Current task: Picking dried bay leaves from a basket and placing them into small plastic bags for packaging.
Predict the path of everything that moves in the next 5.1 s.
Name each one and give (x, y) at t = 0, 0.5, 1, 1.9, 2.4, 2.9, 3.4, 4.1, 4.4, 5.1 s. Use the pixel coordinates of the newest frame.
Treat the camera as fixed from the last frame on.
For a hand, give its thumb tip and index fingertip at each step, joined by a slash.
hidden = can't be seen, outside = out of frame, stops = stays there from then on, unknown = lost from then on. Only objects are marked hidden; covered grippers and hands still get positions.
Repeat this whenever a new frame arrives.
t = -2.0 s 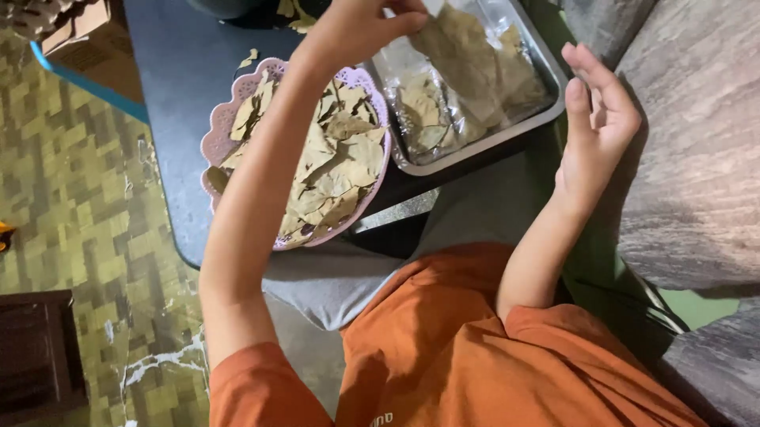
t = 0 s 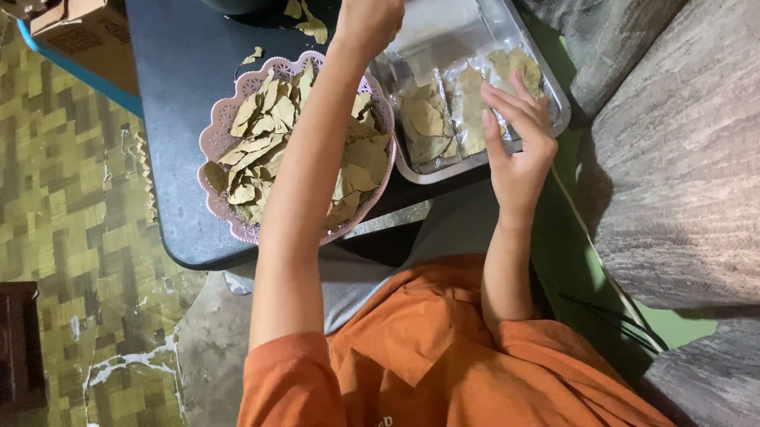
small clear plastic bag: hidden (390, 72) (400, 183) (397, 238) (395, 241) (392, 246) (389, 235) (401, 230) (398, 217) (401, 214)
right hand: (484, 111)/(481, 94) (466, 134)/(486, 94) (391, 214)/(399, 170) (382, 233)/(381, 229) (384, 236)/(378, 228) (380, 238)/(372, 236) (381, 222)/(369, 220) (405, 227)/(379, 207) (426, 225)/(377, 188) (407, 237)/(383, 200)

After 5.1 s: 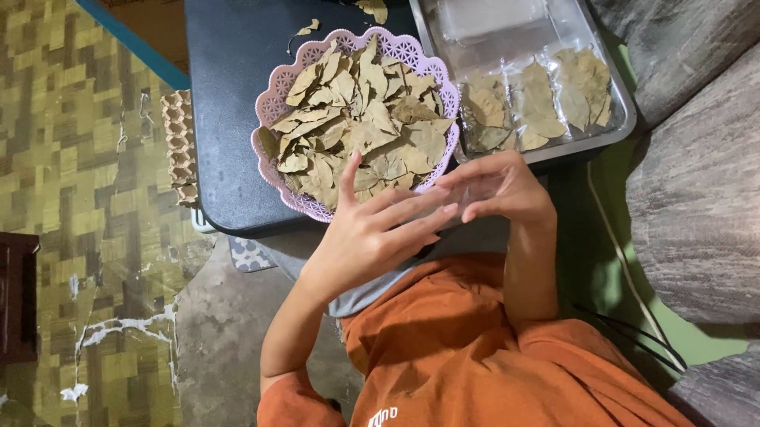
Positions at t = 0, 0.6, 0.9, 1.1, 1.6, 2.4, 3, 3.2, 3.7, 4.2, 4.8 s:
small clear plastic bag: (465, 197) (523, 152) (520, 154) (518, 152) (512, 151) (500, 156) (494, 161) stops
large broad bay leaf: (424, 145) (424, 145) (424, 145) (411, 143) (409, 154) (413, 153) (424, 166) (428, 167) (437, 157) (445, 156) (444, 172)
left hand: (438, 229)/(454, 205) (400, 167)/(404, 152) (391, 151)/(396, 127) (377, 167)/(381, 128) (375, 165)/(379, 147) (368, 148)/(373, 141) (386, 157)/(393, 150) (390, 158)/(398, 150) (396, 148)/(405, 140) (402, 147)/(408, 145) (437, 182)/(437, 168)
right hand: (465, 221)/(442, 182) (553, 167)/(531, 130) (556, 170)/(532, 130) (554, 168)/(531, 128) (541, 168)/(520, 128) (519, 177)/(499, 134) (506, 182)/(489, 140) (504, 183)/(488, 142) (508, 179)/(493, 139) (510, 178)/(494, 140) (502, 172)/(490, 138)

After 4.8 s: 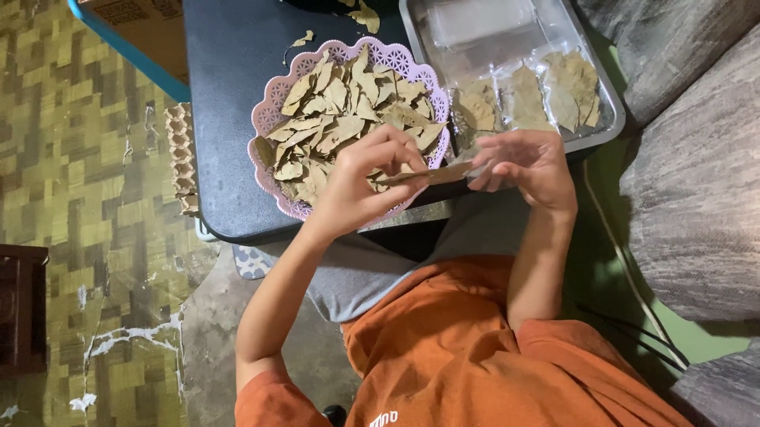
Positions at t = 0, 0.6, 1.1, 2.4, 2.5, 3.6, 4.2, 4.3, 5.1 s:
small clear plastic bag: (484, 165) (451, 139) (448, 142) (446, 141) (447, 141) (450, 150) (437, 140) (437, 137) (459, 187)
large broad bay leaf: (427, 176) (392, 152) (406, 169) (407, 165) (409, 165) (421, 170) (417, 157) (417, 154) (440, 198)
left hand: (427, 185)/(426, 172) (383, 154)/(379, 149) (400, 171)/(389, 168) (393, 169)/(396, 175) (395, 169)/(400, 179) (394, 175)/(392, 182) (387, 170)/(378, 193) (388, 170)/(382, 193) (408, 201)/(405, 198)
right hand: (494, 174)/(482, 141) (580, 143)/(591, 137) (418, 182)/(430, 177) (417, 188)/(421, 178) (417, 185)/(420, 176) (425, 190)/(427, 179) (426, 178)/(433, 183) (424, 179)/(432, 183) (501, 173)/(499, 121)

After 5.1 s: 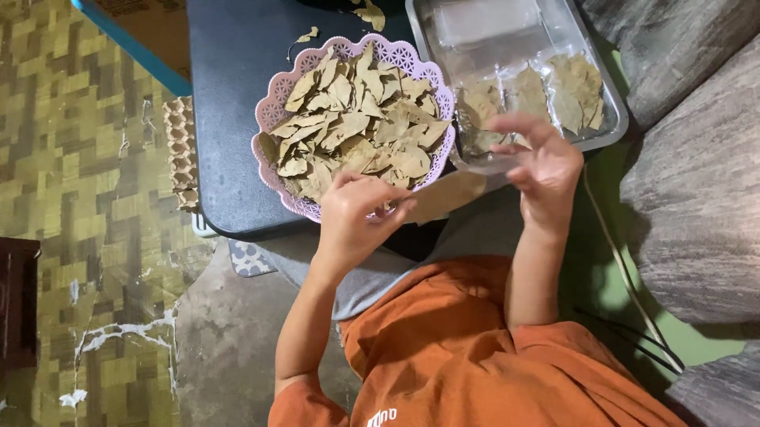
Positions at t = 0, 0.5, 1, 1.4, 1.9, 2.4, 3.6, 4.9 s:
small clear plastic bag: (463, 186) (459, 191) (444, 209) (446, 214) (438, 195) (441, 173) (520, 105) (505, 116)
large broad bay leaf: (444, 197) (438, 199) (437, 212) (446, 215) (445, 191) (453, 169) (537, 109) (517, 116)
left hand: (412, 200)/(410, 197) (409, 208)/(403, 208) (420, 215)/(415, 209) (426, 219)/(420, 212) (405, 201)/(403, 192) (382, 173)/(384, 163) (346, 180)/(342, 176) (408, 127)/(418, 101)
right hand: (506, 173)/(504, 122) (510, 161)/(515, 108) (446, 201)/(449, 198) (442, 205)/(448, 201) (536, 173)/(483, 109) (463, 162)/(461, 155) (568, 103)/(558, 107) (538, 113)/(532, 112)

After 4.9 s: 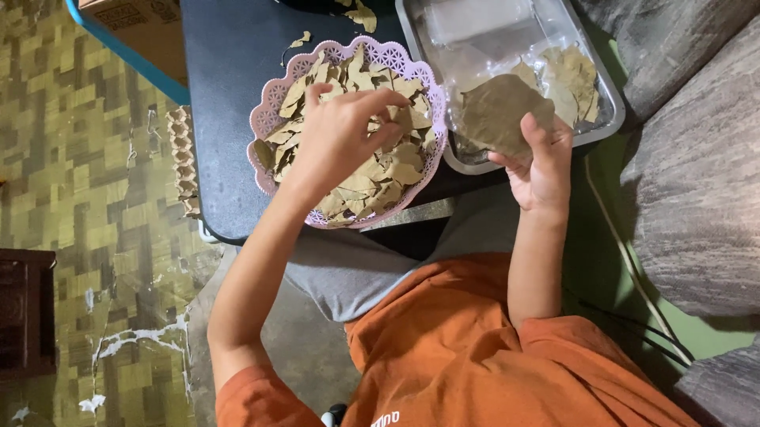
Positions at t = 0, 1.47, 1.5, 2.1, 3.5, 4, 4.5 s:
small clear plastic bag: (493, 113) (480, 127) (480, 127) (470, 134) (456, 154) stops
large broad bay leaf: (505, 113) (492, 127) (491, 127) (483, 133) (466, 146) stops
narrow ragged bay leaf: (400, 117) (376, 100) (378, 100) (417, 127) (453, 161) stops
left hand: (395, 128)/(404, 102) (340, 92)/(335, 82) (342, 92)/(336, 82) (388, 116)/(387, 100) (425, 161)/(428, 156) (428, 153)/(430, 152) (425, 144)/(414, 141)
right hand: (526, 108)/(521, 108) (508, 131)/(498, 117) (508, 131)/(497, 118) (500, 131)/(499, 132) (498, 134)/(458, 139) stops

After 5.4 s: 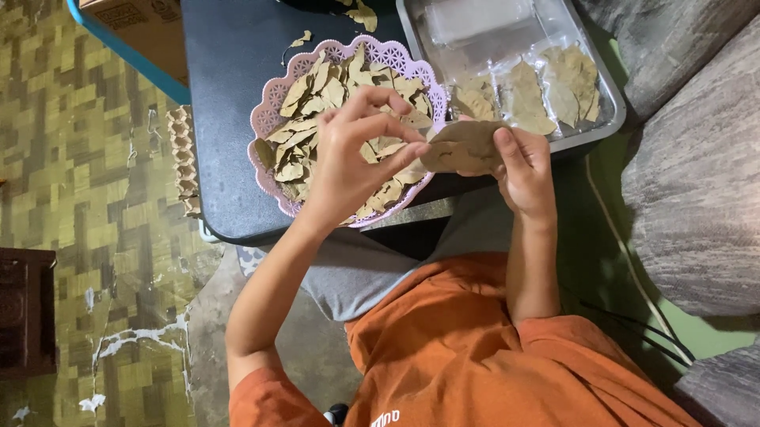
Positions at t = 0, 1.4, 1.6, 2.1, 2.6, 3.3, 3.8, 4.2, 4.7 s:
small clear plastic bag: (458, 146) (459, 144) (477, 133) (489, 123) (487, 126) (490, 123) (475, 131) (467, 137) (457, 143)
large broad bay leaf: (469, 141) (472, 138) (490, 127) (506, 118) (502, 122) (506, 118) (490, 125) (481, 131) (471, 138)
narrow ragged bay leaf: (457, 154) (452, 153) (469, 141) (481, 130) (479, 135) (481, 131) (466, 139) (458, 144) (451, 152)
small oval bay leaf: hidden hidden hidden hidden hidden (358, 172) (357, 136) (360, 128) (408, 145)
left hand: (428, 151)/(420, 142) (392, 135)/(421, 134) (347, 121)/(373, 117) (384, 153)/(384, 146) (389, 147)/(395, 117) (353, 155)/(354, 154) (338, 134)/(332, 126) (335, 124)/(326, 117) (385, 144)/(377, 134)
right hand: (493, 118)/(479, 150) (474, 150)/(478, 142) (492, 142)/(493, 123) (514, 128)/(509, 128) (511, 131)/(501, 127) (512, 128)/(507, 121) (494, 137)/(497, 127) (487, 141)/(491, 135) (471, 150)/(476, 145)

